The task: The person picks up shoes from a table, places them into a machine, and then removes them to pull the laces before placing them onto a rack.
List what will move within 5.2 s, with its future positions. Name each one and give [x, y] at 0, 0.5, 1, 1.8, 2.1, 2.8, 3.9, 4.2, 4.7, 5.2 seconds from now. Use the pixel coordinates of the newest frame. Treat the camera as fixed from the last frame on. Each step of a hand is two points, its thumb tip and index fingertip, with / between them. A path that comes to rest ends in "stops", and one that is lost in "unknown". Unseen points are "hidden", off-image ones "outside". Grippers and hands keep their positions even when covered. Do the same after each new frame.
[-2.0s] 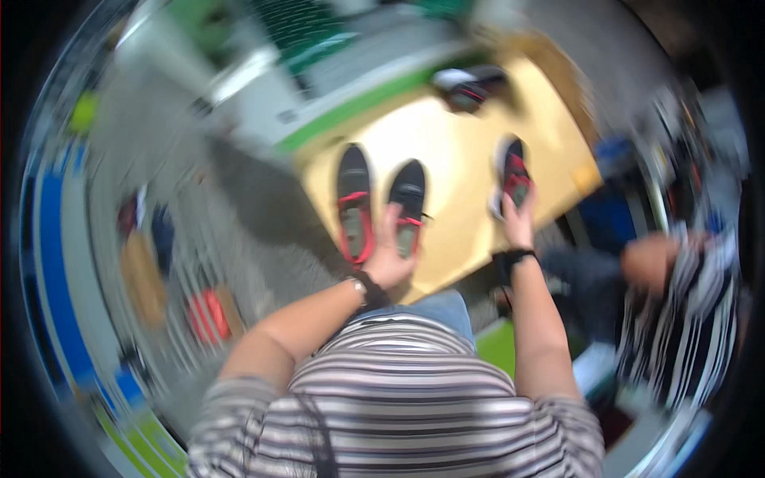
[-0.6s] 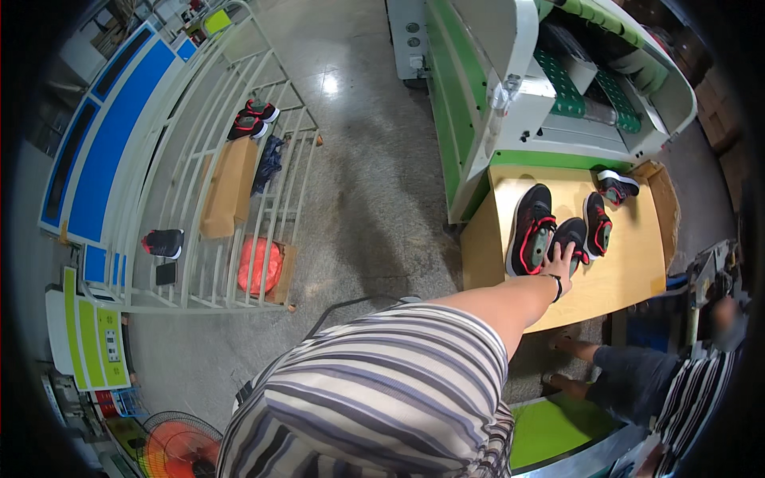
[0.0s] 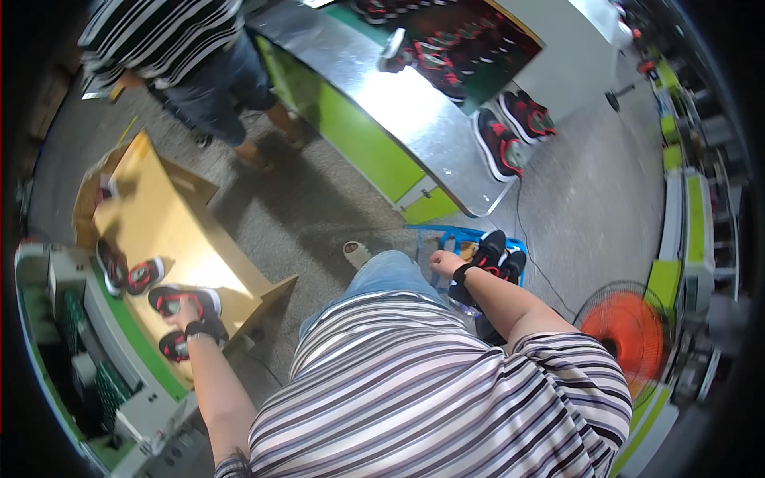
black sneaker with red collar: [184, 302] [179, 310] [162, 335] [176, 302] [173, 304] [172, 307] [89, 402] [88, 411] hidden hidden
black sneaker with red collar: [484, 257] [484, 257] [456, 249] [197, 247] [205, 250] [188, 262] [56, 347] [54, 358] hidden hidden
black sneaker with red collar: [512, 269] [512, 269] [512, 269] [512, 269] [512, 269] [512, 269] [512, 269] [512, 269] [512, 269] [503, 284]
left hand: [185, 292]/[162, 314] [175, 298]/[154, 326] [172, 305]/[164, 323] [201, 284]/[175, 306] [203, 288]/[176, 309] [204, 290]/[178, 312] [87, 388]/[103, 428] [161, 345]/[138, 354] [243, 283]/[235, 264] [424, 272]/[432, 252]
right hand: [430, 266]/[432, 260] [533, 223]/[533, 227] [458, 266]/[491, 269] [219, 256]/[208, 218] [179, 267]/[166, 265] [197, 243]/[190, 241] [70, 341]/[60, 342] [149, 263]/[147, 267] [395, 282]/[394, 277] [481, 291]/[503, 290]

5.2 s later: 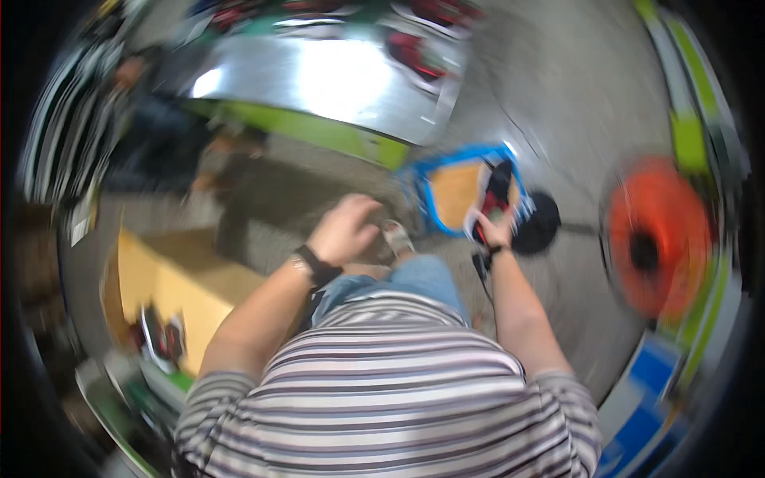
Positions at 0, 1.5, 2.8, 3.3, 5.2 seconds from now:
black sneaker with red collar: [219, 373] [219, 373] [205, 468] [177, 453] hidden
black sneaker with red collar: [495, 197] [179, 363] [145, 433] [145, 435] hidden
black sneaker with red collar: outside outside outside outside [374, 477]
left hand: [370, 228]/[372, 203] [230, 377]/[236, 387] [181, 441]/[196, 456] [270, 360]/[268, 362] [387, 469]/[383, 465]
right hand: [474, 214]/[504, 202] [191, 338]/[191, 339] [135, 410]/[128, 415] [195, 371]/[197, 377] [339, 470]/[334, 458]

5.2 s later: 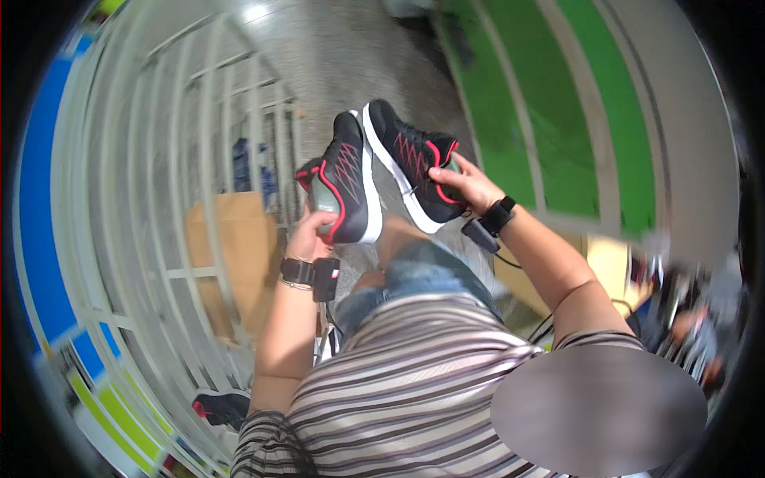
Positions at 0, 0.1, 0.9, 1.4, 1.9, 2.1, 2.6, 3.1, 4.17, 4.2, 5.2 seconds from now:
black sneaker with red laces: [637, 260] [637, 260] [637, 260] [637, 260] [637, 260] [637, 260] [637, 260] [614, 272] [609, 296] [609, 294] [607, 287]
black sneaker with red collar: [344, 179] [427, 237] [633, 368] [690, 147] [682, 163] [682, 163] [682, 163] [682, 163] hidden hidden hidden
black sneaker with red collar: [412, 165] [499, 239] [583, 398] [620, 368] [712, 227] [703, 173] hidden hidden hidden hidden hidden
black sneaker with red laces: [651, 249] [651, 249] [651, 249] [651, 249] [651, 249] [651, 249] [651, 249] [651, 249] [627, 243] [629, 246] [593, 266]
black sneaker with red laces: hidden hidden hidden [680, 271] [680, 271] [676, 266] [667, 256] [652, 296] [618, 286] stops
black sneaker with red laces: hidden hidden [654, 271] [654, 271] [654, 271] [654, 271] [654, 271] [654, 271] [654, 271] [654, 271] [640, 257]
left hand: [333, 215]/[325, 183] [372, 248]/[371, 212] [611, 347]/[623, 321] [678, 145]/[666, 111] [610, 312]/[617, 291] [580, 325]/[575, 306] [621, 280]/[606, 254] [595, 282]/[596, 257] [598, 300]/[600, 281] [596, 301]/[597, 282] [559, 286]/[550, 273]
right hand: [433, 171]/[429, 157] [494, 234]/[494, 209] [563, 395]/[568, 385] [597, 372]/[601, 362] [699, 210]/[700, 190] [682, 132]/[682, 122] [641, 254]/[659, 244] [635, 304]/[646, 284] [620, 257]/[637, 248] [620, 258]/[638, 250] [635, 272]/[649, 267]

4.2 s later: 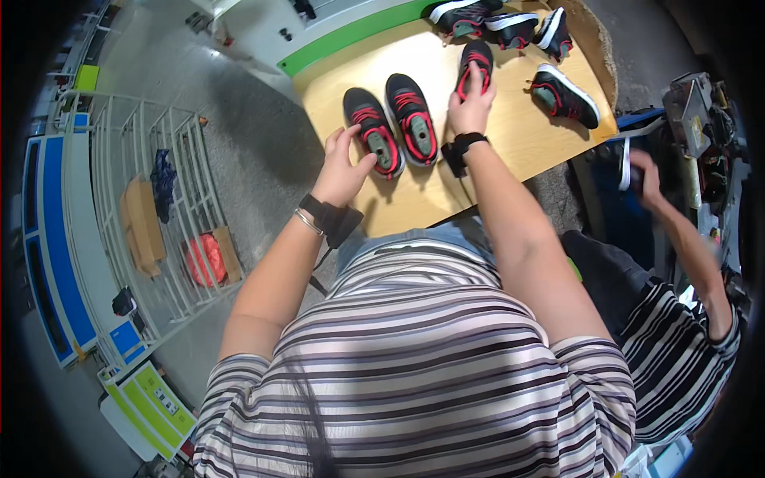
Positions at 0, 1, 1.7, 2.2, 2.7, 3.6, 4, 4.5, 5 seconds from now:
black sneaker with red laces: [473, 72] [436, 128] [449, 122] outside outside outside hidden hidden hidden
black sneaker with red laces: [512, 29] [512, 29] [512, 29] [512, 29] [512, 29] [512, 29] [512, 29] [512, 29] [498, 42]
black sneaker with red laces: [564, 96] [558, 101] [367, 18] outside outside outside stops
black sneaker with red laces: hidden [358, 67] [358, 67] [358, 67] [311, 75] [577, 197] [542, 139] [516, 65] outside
black sneaker with red laces: hidden hidden hidden hidden hidden [532, 148] [486, 94] [455, 53] outside
left hand: [373, 157]/[358, 127] [309, 157]/[304, 149] [369, 15]/outside outside [307, 95]/[276, 84] [520, 124]/[556, 139] [496, 110]/[471, 106] [457, 63]/[435, 36] outside
right hand: [457, 92]/[473, 62] [564, 127]/[593, 115] [441, 147]/[465, 104] outside [410, 155]/[430, 102] [575, 203]/[585, 213] [530, 154]/[557, 151] [524, 77]/[551, 68] outside

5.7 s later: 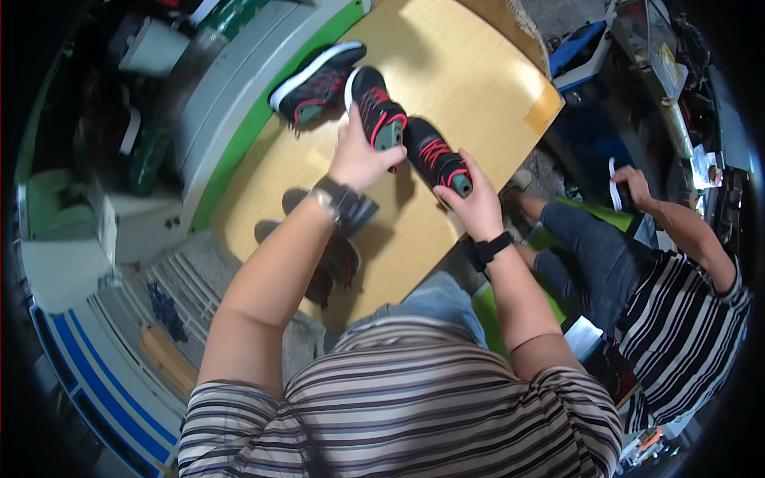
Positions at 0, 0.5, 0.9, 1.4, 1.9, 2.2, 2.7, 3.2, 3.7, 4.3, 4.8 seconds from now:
black sneaker with red laces: [313, 86] [313, 86] [313, 86] [313, 86] [313, 86] [314, 74] [401, 167] [376, 233] stops
black sneaker with red laces: [377, 110] [400, 243] [165, 244] [131, 145] [110, 141] [110, 141] [110, 141] hidden hidden hidden hidden
black sneaker with red laces: [436, 158] [342, 241] [376, 214] [303, 98] [167, 9] [167, 9] [167, 9] hidden hidden hidden hidden
black sneaker with red laces: hidden [386, 36] [386, 36] [386, 36] [386, 22] [426, 87] [436, 137] [405, 179] [412, 201] stops
black sneaker with red laces: hidden hidden hidden hidden hidden hidden hidden [335, 82] [335, 82] [443, 128] [436, 169]
left hand: [397, 148]/[358, 103] [392, 336]/[332, 252] [193, 267]/[154, 228] [132, 128]/[96, 135] [150, 159]/[92, 149] [325, 119]/[304, 62] [439, 191]/[374, 175] [249, 282]/[232, 275] [288, 275]/[273, 263] [289, 267]/[279, 256] [290, 286]/[289, 270]
right hand: [438, 190]/[464, 153] [412, 317]/[431, 247] [392, 242]/[394, 193] [338, 127]/[366, 46] outside [423, 117]/[444, 61] [435, 174]/[454, 138] [416, 207]/[427, 167] [417, 109]/[412, 72] [480, 112]/[466, 75] [455, 169]/[461, 134]

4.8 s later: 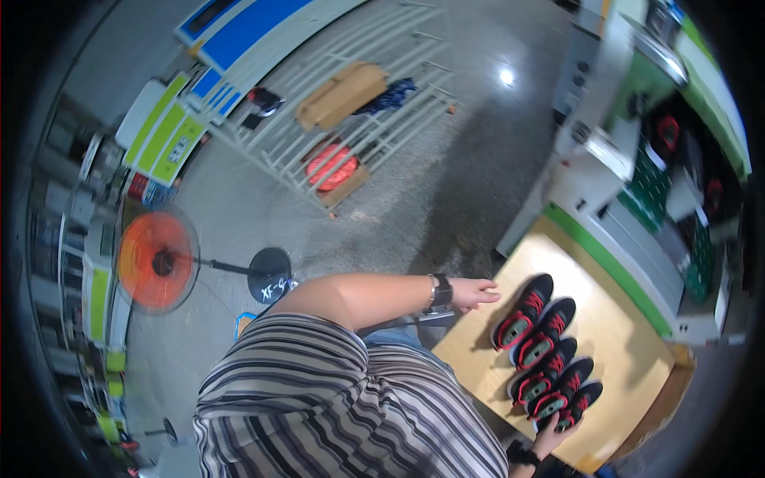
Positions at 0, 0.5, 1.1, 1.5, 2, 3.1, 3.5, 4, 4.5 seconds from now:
black sneaker with red laces: [578, 407] [574, 413] [567, 420] stops
wheeled metal rack: [335, 108] [335, 108] [346, 97] [364, 100] [389, 92] [467, 93] [477, 91] [489, 76] [486, 86]
left hand: [501, 297]/[494, 283] [231, 145]/[231, 148] [239, 137]/[239, 122] [239, 128]/[229, 114] [283, 131]/[263, 120] [383, 99]/[345, 66] [407, 98]/[369, 61] [442, 94]/[406, 52] [430, 108]/[403, 68]
right hand: [560, 414]/[581, 413] [573, 368]/[606, 375] [323, 156]/[320, 134] [281, 125]/[288, 129] [339, 138]/[339, 134] [495, 108]/[479, 110] [526, 113]/[502, 116] [538, 133]/[565, 132] [140, 346]/[109, 344]

